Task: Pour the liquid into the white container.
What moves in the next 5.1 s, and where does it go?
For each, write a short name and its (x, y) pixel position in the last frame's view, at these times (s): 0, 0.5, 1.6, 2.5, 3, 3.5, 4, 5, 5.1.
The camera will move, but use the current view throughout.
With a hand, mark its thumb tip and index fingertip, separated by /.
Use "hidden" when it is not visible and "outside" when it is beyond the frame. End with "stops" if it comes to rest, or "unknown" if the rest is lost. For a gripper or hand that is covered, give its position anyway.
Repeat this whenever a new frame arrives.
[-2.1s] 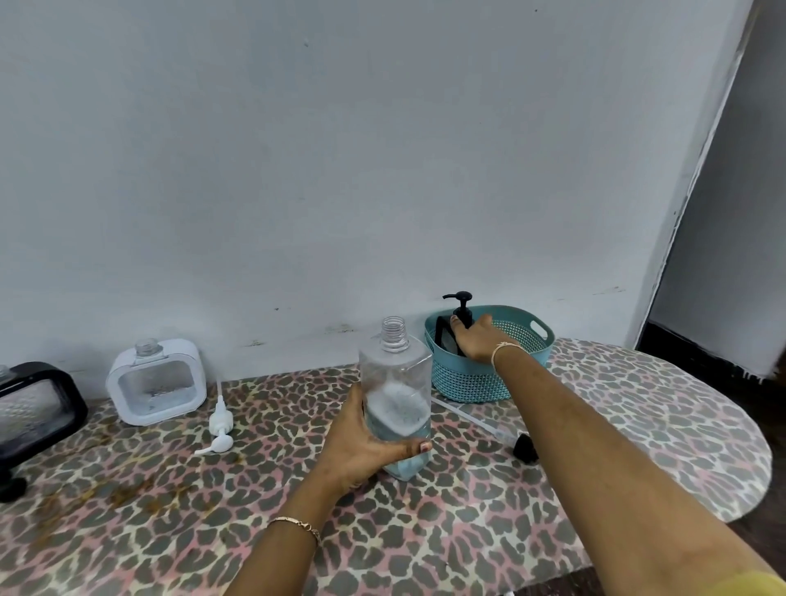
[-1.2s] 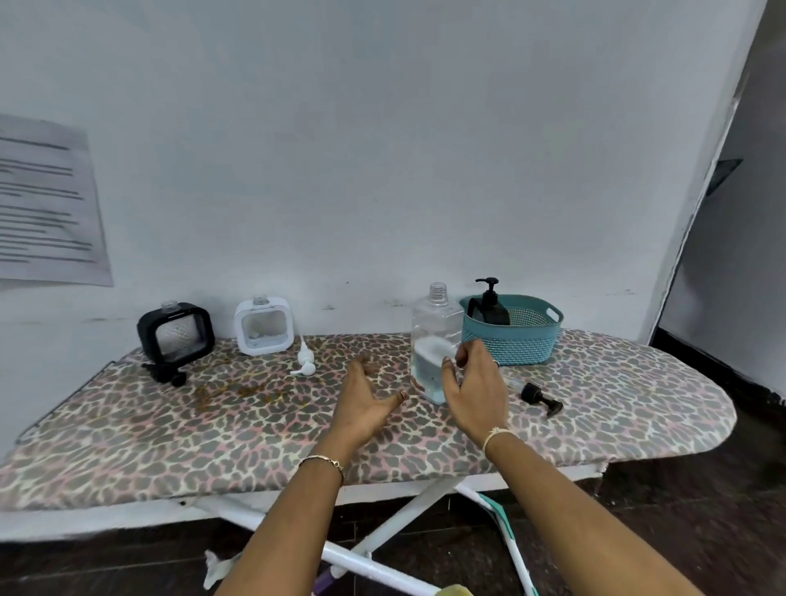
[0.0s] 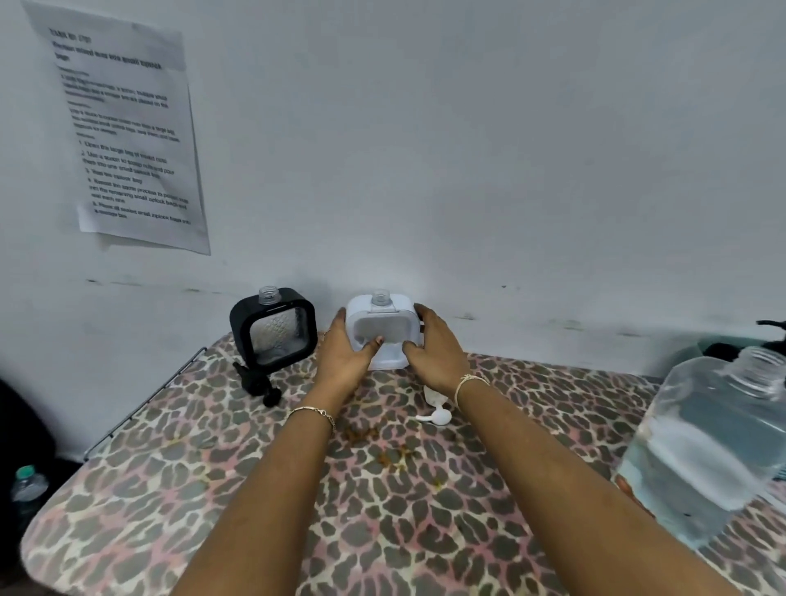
large clear plastic bottle: (706, 445) (706, 445) (707, 431) (659, 420) (674, 418) (693, 411) stops
white square dispenser container: (382, 331) (413, 326) (549, 468) (547, 458) stops
left hand: (379, 337)/(350, 310) (403, 315)/(369, 285) (582, 498)/(512, 429) (562, 498)/(524, 410) stops
right hand: (407, 343)/(411, 308) (447, 303)/(451, 281) (676, 488)/outside (654, 472)/(680, 387) (689, 479)/(652, 378) (710, 471)/(647, 383) (717, 469)/(644, 379) (728, 474)/(649, 367) (729, 476)/(649, 367)

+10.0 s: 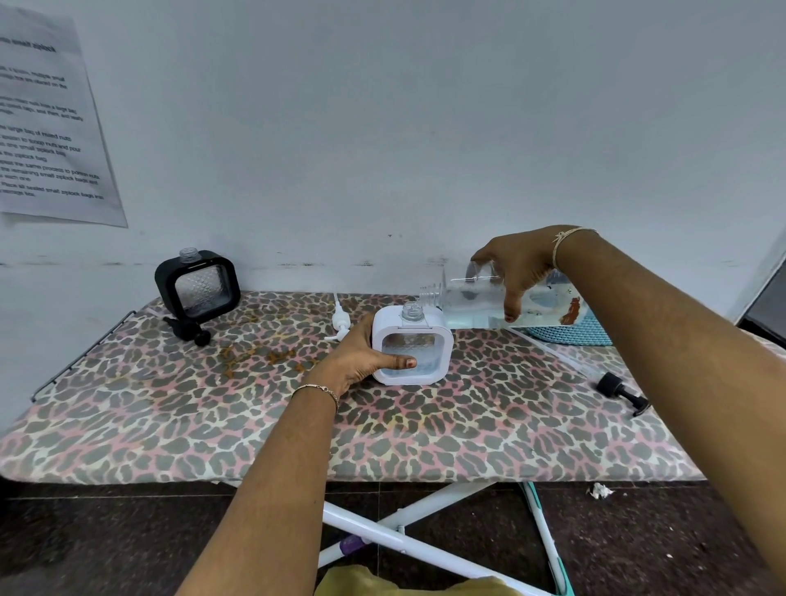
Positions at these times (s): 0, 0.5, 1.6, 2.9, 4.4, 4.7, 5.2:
large clear plastic bottle: (502, 294) (501, 294) (501, 293) (501, 292) (510, 304) (503, 309) (510, 301)
right hand: (505, 322)/(470, 278) (502, 320)/(468, 277) (505, 319)/(468, 280) (505, 316)/(470, 273) (508, 332)/(478, 282) (494, 333)/(471, 289) (480, 306)/(518, 283)

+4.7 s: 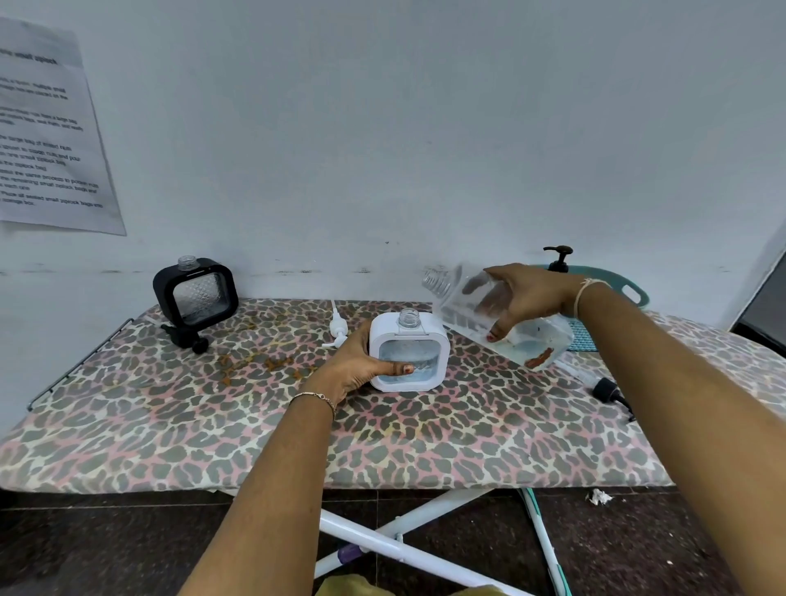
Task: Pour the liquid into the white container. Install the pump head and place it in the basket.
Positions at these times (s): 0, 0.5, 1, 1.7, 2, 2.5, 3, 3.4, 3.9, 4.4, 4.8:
white pump head: (338, 327) (338, 327) (338, 327) (338, 327) (338, 327) (335, 325) (337, 242) (385, 253) (414, 302) stops
left hand: (411, 370)/(397, 325) (409, 370)/(394, 323) (411, 369)/(378, 325) (326, 374)/(320, 339) (335, 363)/(346, 327) (332, 333)/(332, 316) (328, 220)/(321, 218) (376, 229)/(375, 217) (424, 293)/(417, 273) (419, 358)/(394, 312) (409, 359)/(389, 316)
right hand: (490, 340)/(467, 295) (476, 313)/(514, 290) (481, 345)/(534, 323) (393, 380)/(459, 331) (385, 385)/(442, 334) (389, 387)/(440, 329) (391, 387)/(441, 331) (393, 387)/(445, 333) (393, 384)/(444, 335) (422, 302)/(436, 275) (394, 306)/(407, 294)

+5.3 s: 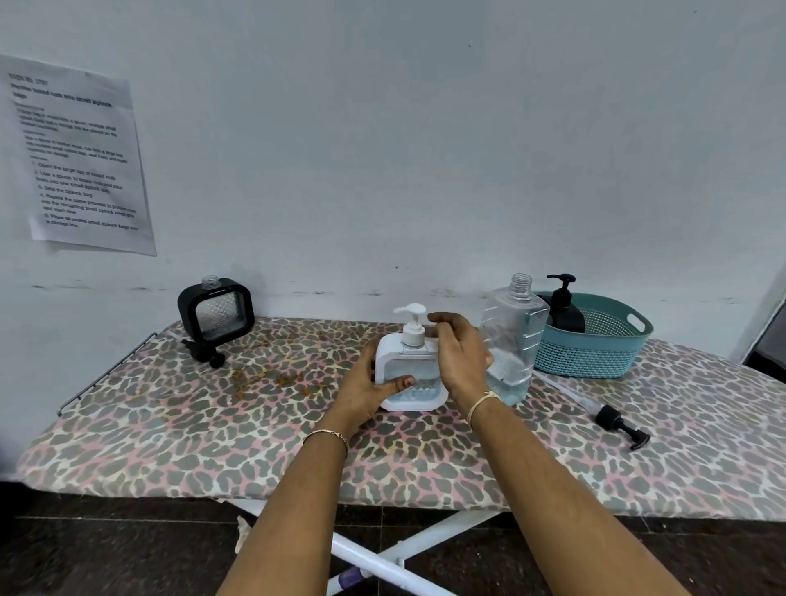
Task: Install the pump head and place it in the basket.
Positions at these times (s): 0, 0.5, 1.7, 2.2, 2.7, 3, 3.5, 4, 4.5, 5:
white square dispenser container: (411, 372) (412, 372) (412, 373) (411, 373) (410, 373) (413, 373) (471, 389) (658, 324) (619, 298) (588, 316)
white pump head: (413, 326) (415, 326) (412, 326) (411, 326) (411, 325) (414, 327) (469, 331) (667, 256) (632, 252) (590, 286)
left hand: (416, 379)/(396, 336) (415, 378)/(396, 336) (414, 381)/(396, 339) (413, 382)/(395, 341) (415, 382)/(393, 342) (414, 380)/(392, 340) (467, 397)/(447, 346) (524, 394)/(478, 335) (517, 396)/(479, 334) (510, 390)/(497, 347)
right hand: (440, 321)/(423, 316) (421, 328)/(417, 313) (400, 339)/(413, 322) (403, 334)/(410, 322) (408, 330)/(415, 318) (406, 347)/(416, 322) (481, 382)/(485, 350) (667, 301)/(687, 293) (616, 277)/(652, 285) (578, 300)/(604, 318)

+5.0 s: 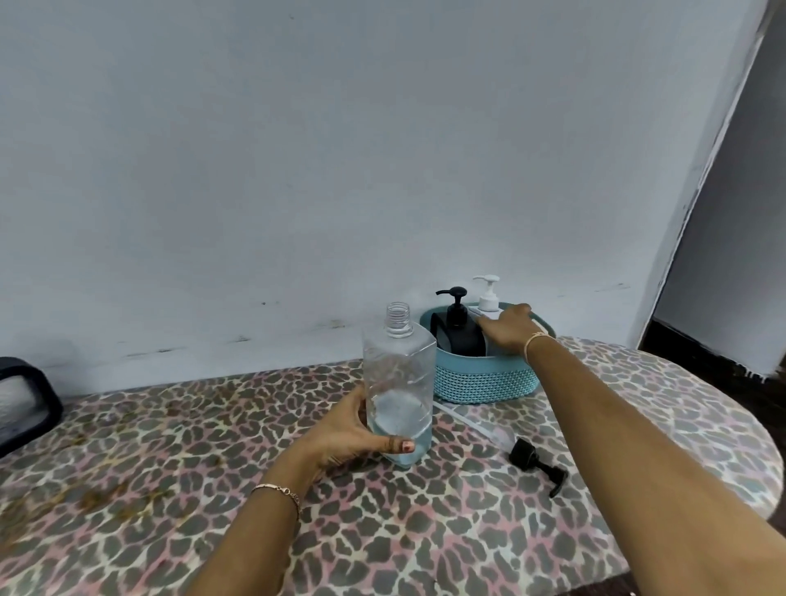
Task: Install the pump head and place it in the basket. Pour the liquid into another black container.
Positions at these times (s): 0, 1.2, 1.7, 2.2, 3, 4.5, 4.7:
white square dispenser container: (490, 328) (494, 345) stops
black square dispenser container: (23, 406) (23, 406) (23, 406) (23, 406) (27, 399) (307, 431) (310, 430)
left hand: (407, 448)/(391, 389) (375, 478)/(334, 414) (170, 527)/(133, 480) outside outside (283, 464)/(252, 414) (298, 471)/(259, 414)
right hand: (477, 312)/(508, 327) (457, 359)/(478, 350) (231, 491)/(253, 454) (48, 446)/(77, 401) (28, 407)/(49, 369) (373, 403)/(441, 374) (363, 394)/(425, 354)

